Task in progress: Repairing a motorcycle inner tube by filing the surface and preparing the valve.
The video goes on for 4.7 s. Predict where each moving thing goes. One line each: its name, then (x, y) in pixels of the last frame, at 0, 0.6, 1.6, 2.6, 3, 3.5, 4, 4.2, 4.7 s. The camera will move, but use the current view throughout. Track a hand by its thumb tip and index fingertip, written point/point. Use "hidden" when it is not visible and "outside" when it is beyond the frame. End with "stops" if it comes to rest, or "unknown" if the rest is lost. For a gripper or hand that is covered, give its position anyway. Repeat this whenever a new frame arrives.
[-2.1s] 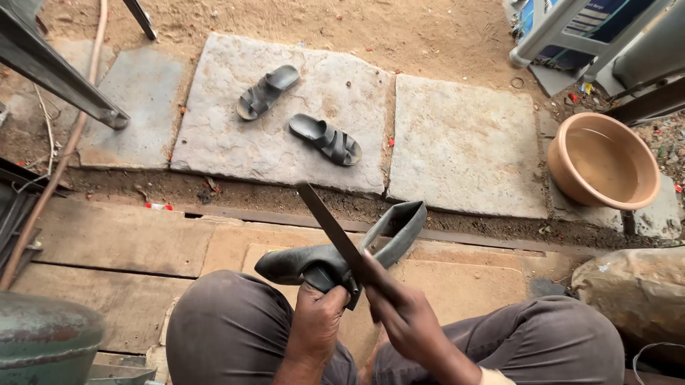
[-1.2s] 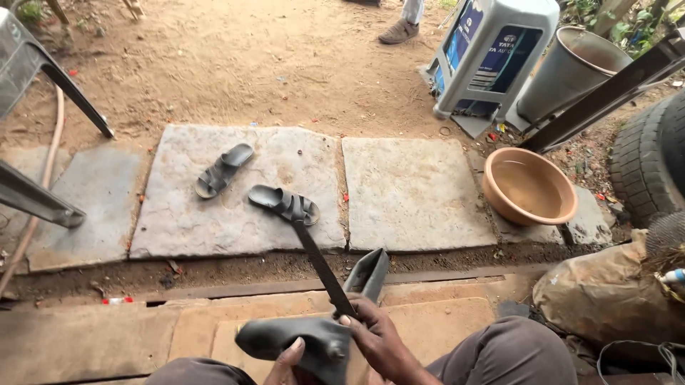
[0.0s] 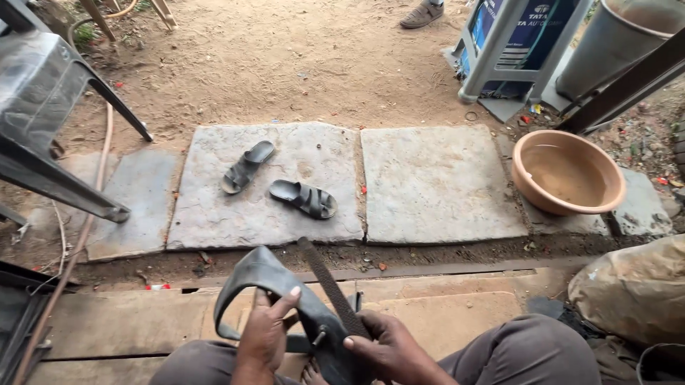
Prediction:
black rubber inner tube: (316, 319) (322, 330) (313, 322) (279, 300) (292, 305) (277, 283) (319, 298) (318, 299) (325, 301)
long flat metal file: (335, 295) (342, 318) (346, 309) (306, 294) (323, 288) (299, 320) (345, 273) (343, 274) (352, 273)
left hand: (294, 292)/(284, 276) (300, 298)/(281, 279) (313, 302)/(278, 272) (304, 322)/(288, 330) (309, 350)/(315, 335) (270, 300)/(267, 283) (328, 324)/(330, 334) (338, 329)/(333, 324) (327, 334)/(338, 326)
right hand: (351, 340)/(344, 331) (349, 352)/(347, 343) (360, 341)/(348, 333) (312, 345)/(312, 343) (328, 333)/(324, 331) (318, 349)/(316, 344) (342, 319)/(336, 321) (341, 317)/(339, 321) (346, 317)/(343, 321)

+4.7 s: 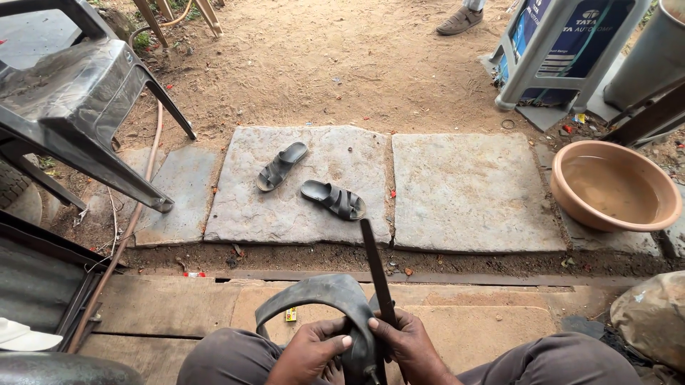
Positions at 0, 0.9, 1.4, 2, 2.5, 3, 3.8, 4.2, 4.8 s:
black rubber inner tube: (351, 305) (357, 301) (360, 301) (355, 304) (351, 299) (349, 303) (336, 300) (338, 302) (343, 309)
long flat metal file: (379, 278) (387, 278) (388, 275) (376, 240) (373, 228) (388, 223) (417, 323) (386, 291) hidden
left hand: (353, 337)/(364, 330) (359, 333)/(357, 329) (357, 329)/(361, 330) (336, 311)/(343, 309) (343, 312)/(355, 308) (355, 329)/(359, 299) (346, 329)/(340, 300) (346, 327)/(344, 300) (362, 321)/(362, 298)
right hand: (372, 322)/(368, 325) (376, 318)/(372, 315) (380, 315)/(377, 310) (370, 287)/(368, 288) (360, 269)/(361, 269) (367, 264)/(368, 262) (424, 343)/(415, 335) (415, 352)/(404, 320) unknown

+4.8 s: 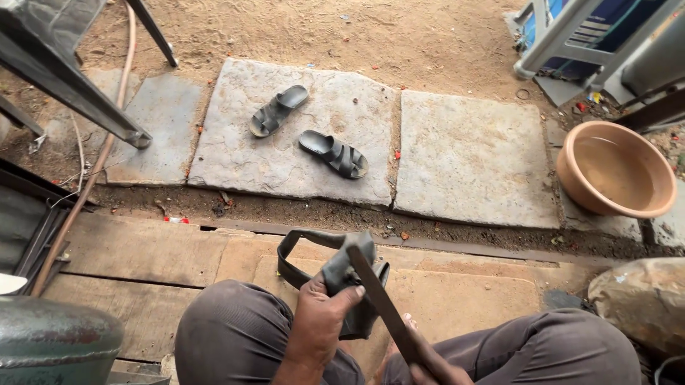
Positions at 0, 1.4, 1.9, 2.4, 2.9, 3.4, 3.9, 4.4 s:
long flat metal file: hidden (387, 260) (368, 235) (365, 225) (367, 227) (364, 226) (360, 235) (366, 253)
left hand: (363, 287)/(364, 263) (368, 291)/(371, 264) (363, 285)/(365, 256) (366, 285)/(369, 256) (370, 285)/(374, 255) (368, 286)/(371, 251) (360, 282)/(366, 256) (365, 284)/(369, 256)

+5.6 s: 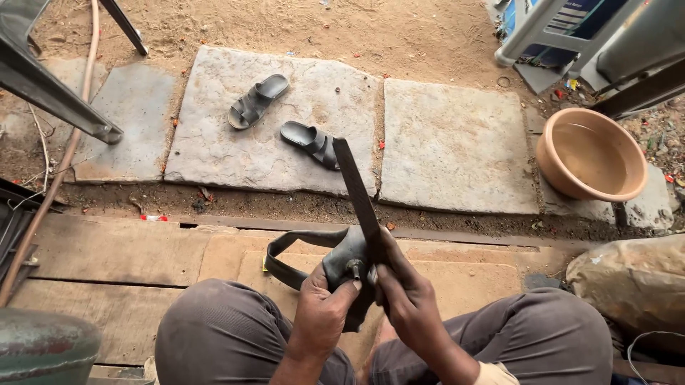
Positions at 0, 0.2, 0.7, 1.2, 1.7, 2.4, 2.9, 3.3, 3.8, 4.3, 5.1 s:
black rubber inner tube: (346, 260) (339, 258) (337, 255) (329, 257) (337, 260) (341, 257) (333, 259) (346, 262) (347, 266) (340, 262) (344, 267)
long flat metal file: (362, 205) (387, 295) (379, 275) (361, 260) (368, 251) (387, 296) (378, 288) (373, 245) (361, 231) (350, 221) (381, 302)
left hand: (357, 279)/(363, 258) (355, 277)/(360, 256) (354, 276)/(357, 254) (345, 275)/(347, 251) (353, 280)/(357, 256) (356, 279)/(363, 256) (350, 280)/(353, 252) (359, 282)/(365, 254) (360, 283)/(369, 255) (355, 283)/(362, 252) (355, 289)/(363, 259)
right hand: (381, 280)/(384, 242) (405, 330)/(400, 294) (400, 327)/(396, 293) (385, 321)/(381, 283) (395, 315)/(394, 276) (416, 345)/(410, 311) (412, 338)/(404, 305) (397, 307)/(394, 270) (387, 297)/(384, 260) (378, 291)/(376, 252) (408, 345)/(404, 316)

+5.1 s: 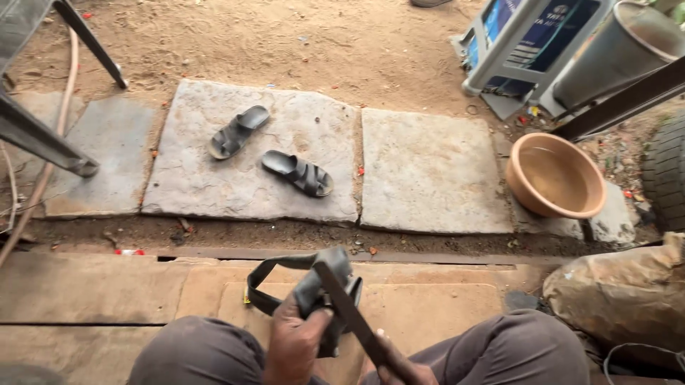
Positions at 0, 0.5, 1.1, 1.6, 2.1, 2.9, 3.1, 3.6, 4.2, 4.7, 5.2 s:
black rubber inner tube: (315, 287) (306, 282) (308, 285) (311, 286) (311, 288) (332, 292) (344, 282) (346, 238) (330, 265) (326, 282) (347, 284)
long flat metal file: (354, 319) (356, 315) (357, 313) (362, 316) (357, 302) (414, 195) (411, 217) (436, 194) (347, 218) (352, 235) (387, 226)
left hand: (326, 308)/(333, 277) (324, 300)/(330, 275) (326, 300)/(335, 277) (326, 301)/(334, 284) (322, 306)/(329, 283) (325, 334)/(343, 289) (331, 319)/(350, 274) (334, 261)/(351, 237) (319, 225)/(328, 259) (307, 233)/(331, 257) (346, 257)/(355, 270)
right hand: (384, 359)/(378, 330) (386, 361)/(377, 324) (392, 360)/(380, 323) (401, 360)/(389, 325) (391, 346)/(380, 311) (415, 250)/(405, 238) (411, 258)/(404, 248) (417, 242)/(414, 231) (367, 269)/(349, 244) (360, 284)/(352, 267) (384, 272)/(377, 263)

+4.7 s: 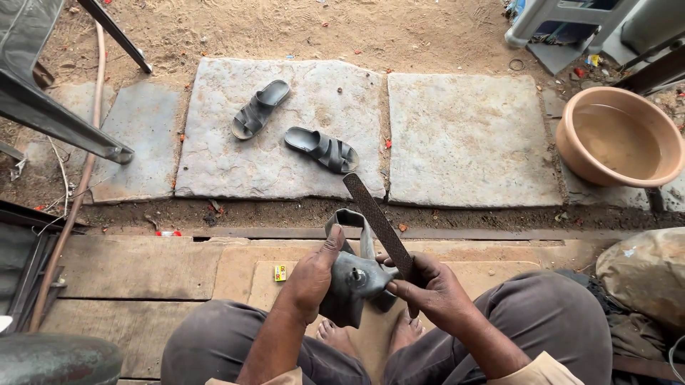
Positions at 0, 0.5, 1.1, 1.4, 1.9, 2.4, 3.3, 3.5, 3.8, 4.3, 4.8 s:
black rubber inner tube: (355, 278) (376, 281) (378, 275) (378, 277) (378, 275) (380, 276) (380, 277) (379, 277) (378, 277) (377, 271) (380, 271)
long flat metal file: (382, 230) (420, 220) (412, 236) (411, 233) (412, 233) (410, 234) (409, 235) (408, 236) (407, 236) (407, 235) (418, 230)
left hand: (335, 229)/(360, 253) (374, 256)/(385, 268) (387, 254)/(394, 256) (382, 253)/(388, 258) (378, 251)/(386, 260) (371, 248)/(382, 262) (363, 247)/(380, 260) (363, 247)/(380, 260) (365, 246)/(380, 259) (371, 262)/(383, 257) (372, 283)/(381, 260)
right hand: (391, 281)/(382, 263) (416, 269)/(409, 259) (398, 271)/(394, 266) (396, 276)/(392, 268) (397, 278)/(392, 269) (397, 278)/(391, 272) (394, 280)/(390, 274) (394, 281)/(390, 274) (393, 281)/(390, 275) (397, 273)/(394, 271) (409, 261)/(403, 268)

